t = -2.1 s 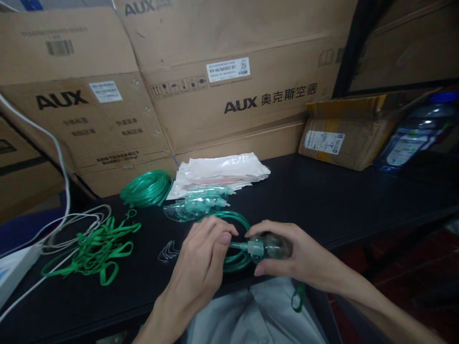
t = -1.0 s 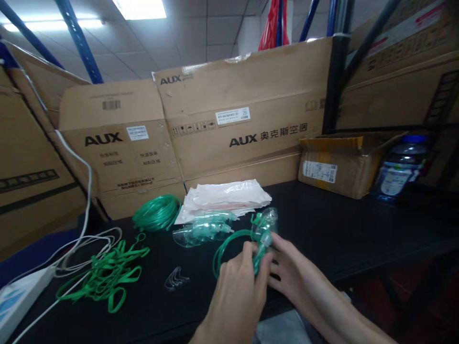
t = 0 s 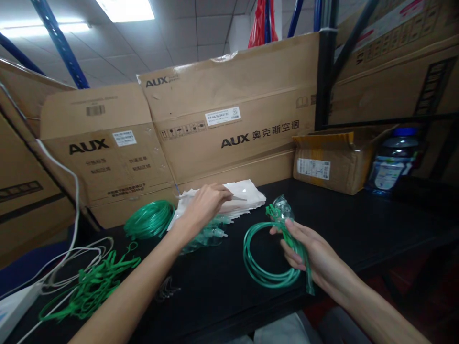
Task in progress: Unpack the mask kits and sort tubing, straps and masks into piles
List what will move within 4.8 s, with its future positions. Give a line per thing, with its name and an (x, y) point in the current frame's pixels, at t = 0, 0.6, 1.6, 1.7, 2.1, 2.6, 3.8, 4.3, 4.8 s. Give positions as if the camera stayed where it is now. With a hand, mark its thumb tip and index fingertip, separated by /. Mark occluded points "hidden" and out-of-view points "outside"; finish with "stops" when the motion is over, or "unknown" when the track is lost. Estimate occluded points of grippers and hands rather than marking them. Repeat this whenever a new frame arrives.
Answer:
oxygen mask with coiled green tubing: (277, 242) (275, 246) (242, 227) (238, 221) (225, 223) (223, 244) (228, 258) (213, 239) (221, 238)
white and clear packaging pouch: (229, 194) (204, 206) (197, 205) (195, 203) (191, 199) (156, 184) (216, 196) (217, 186) (206, 194)
left hand: (228, 200)/(232, 202) (219, 227)/(216, 214) (212, 218)/(214, 217) (211, 216)/(213, 214) (210, 210)/(213, 205) (208, 208)/(213, 199) (229, 208)/(236, 206) (222, 208)/(229, 203) (225, 204)/(223, 205)
right hand: (284, 218)/(276, 233) (282, 221)/(276, 236) (252, 204)/(247, 218) (247, 199)/(242, 212) (228, 207)/(232, 210) (217, 213)/(214, 220) (229, 231)/(232, 219) (216, 212)/(218, 201) (221, 211)/(219, 210)

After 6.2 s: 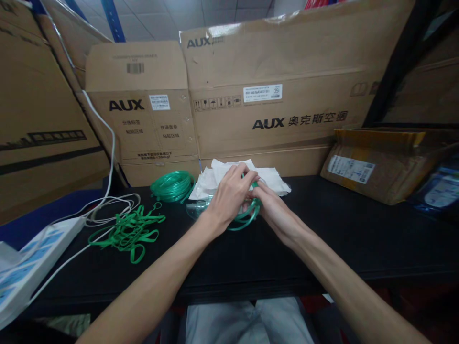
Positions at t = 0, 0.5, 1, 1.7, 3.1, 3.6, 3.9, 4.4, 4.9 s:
oxygen mask with coiled green tubing: (247, 207) (252, 198) (259, 195) (275, 170) hidden (316, 183) (319, 184) (324, 185) (324, 185)
white and clear packaging pouch: (233, 172) (238, 176) (242, 180) (284, 173) hidden (326, 187) (330, 189) stops
left hand: (256, 182)/(256, 180) (252, 180)/(250, 177) (259, 185)/(255, 183) (300, 233)/(307, 224) (288, 240)/(292, 239) (289, 240)/(292, 239) (292, 246)/(290, 242) (293, 244)/(290, 242) (245, 176)/(245, 190)
right hand: (247, 193)/(244, 185) (254, 187)/(252, 180) (248, 196)/(258, 184) (273, 179)/(285, 162) unknown

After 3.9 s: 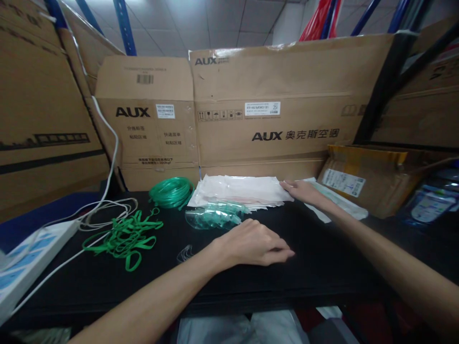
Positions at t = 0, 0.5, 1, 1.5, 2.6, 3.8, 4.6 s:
clear green oxygen mask: hidden hidden hidden (224, 219) (253, 247) (252, 268) (253, 272)
left hand: (290, 256)/(287, 253) (290, 255)/(287, 252) (245, 186)/(245, 199) (215, 219)/(218, 212) (197, 262)/(200, 255) (233, 274)/(239, 249) (232, 274)/(240, 251)
right hand: (280, 185)/(283, 185) (258, 187)/(259, 187) (262, 177)/(260, 184) (231, 227)/(227, 215) (259, 247)/(248, 238) (246, 265)/(240, 262) (250, 275)/(239, 262)

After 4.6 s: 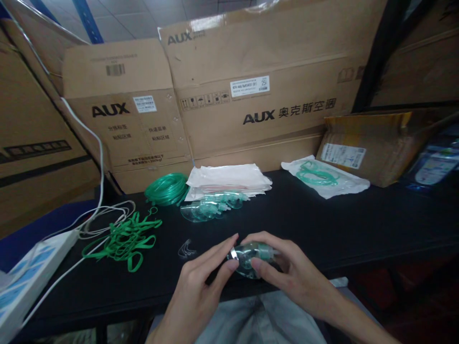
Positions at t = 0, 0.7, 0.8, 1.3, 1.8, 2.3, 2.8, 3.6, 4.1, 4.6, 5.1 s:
clear green oxygen mask: (252, 259) (243, 253) (238, 250) (241, 257) (242, 261) (242, 263) (244, 265) (236, 254) (233, 254) (235, 253) (226, 275)
metal nose clip: (234, 255) (223, 239) (222, 239) (230, 245) (233, 253) (233, 255) (236, 256) (227, 255) (227, 253) (237, 254) (229, 267)
left hand: (232, 262)/(238, 239) (226, 244)/(229, 252) (226, 247)/(229, 254) (226, 252)/(231, 253) (230, 255)/(230, 267) (230, 254)/(233, 267) (233, 257)/(234, 272) (229, 252)/(230, 260) (230, 253)/(230, 263) (210, 245)/(210, 242) (220, 259)/(221, 262)
right hand: (249, 263)/(237, 250) (238, 276)/(232, 241) (240, 257)/(232, 226) (238, 255)/(235, 242) (236, 262)/(236, 253) (239, 261)/(236, 260) (241, 262)/(238, 262) (229, 272)/(225, 244) (228, 273)/(222, 247) (229, 269)/(223, 245) (229, 292)/(215, 266)

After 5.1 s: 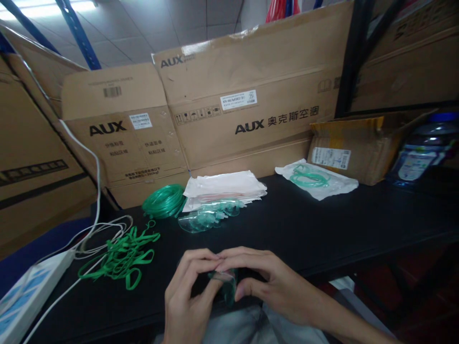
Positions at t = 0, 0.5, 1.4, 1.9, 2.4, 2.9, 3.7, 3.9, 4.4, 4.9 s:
clear green oxygen mask: (225, 284) (228, 285) (236, 267) (236, 259) (237, 259) (237, 258) (268, 222) (267, 228) (263, 236) (258, 243)
metal nose clip: (228, 275) (231, 276) (232, 265) (232, 260) (232, 260) (233, 260) hidden hidden hidden hidden
green elastic strap: hidden hidden hidden hidden hidden hidden (244, 250) (226, 252) (238, 255) (237, 262)
left hand: (219, 268)/(220, 271) (219, 269)/(223, 271) (218, 266)/(221, 268) (196, 256)/(200, 257) (130, 244)/(130, 245) unknown
right hand: (228, 300)/(214, 275) (231, 296)/(213, 270) (236, 292)/(223, 258) (241, 265)/(228, 249) (242, 266)/(229, 250) (241, 267)/(229, 250) (268, 217)/(266, 213) (262, 222)/(261, 219) (255, 230)/(254, 226) (250, 234)/(242, 220)

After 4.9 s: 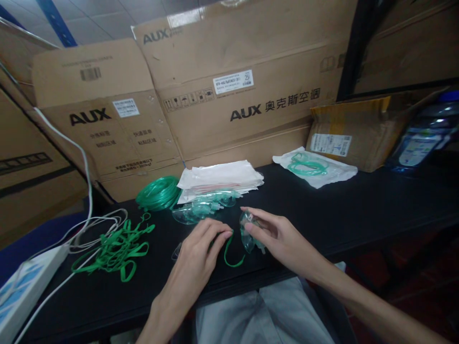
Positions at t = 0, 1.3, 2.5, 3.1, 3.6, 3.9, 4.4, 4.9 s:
clear green oxygen mask: (252, 233) (244, 238) (241, 246) (240, 238) (238, 235) (230, 229) (238, 231) (242, 226)
green elastic strap: (231, 252) (234, 259) (231, 255) (229, 246) (228, 245) (228, 254) (227, 232) (229, 228)
left hand: (226, 236)/(231, 236) (229, 243)/(235, 237) (236, 250)/(233, 251) (226, 244)/(230, 243) (224, 242)/(228, 241) (220, 236)/(230, 235) (222, 254)/(232, 245) (235, 301)/(249, 290)
right hand: (244, 224)/(236, 211) (240, 242)/(242, 237) (246, 242)/(246, 250) (253, 226)/(257, 235) (263, 216)/(265, 224) (252, 244)/(229, 229) (242, 246)/(229, 217) (242, 240)/(233, 212)

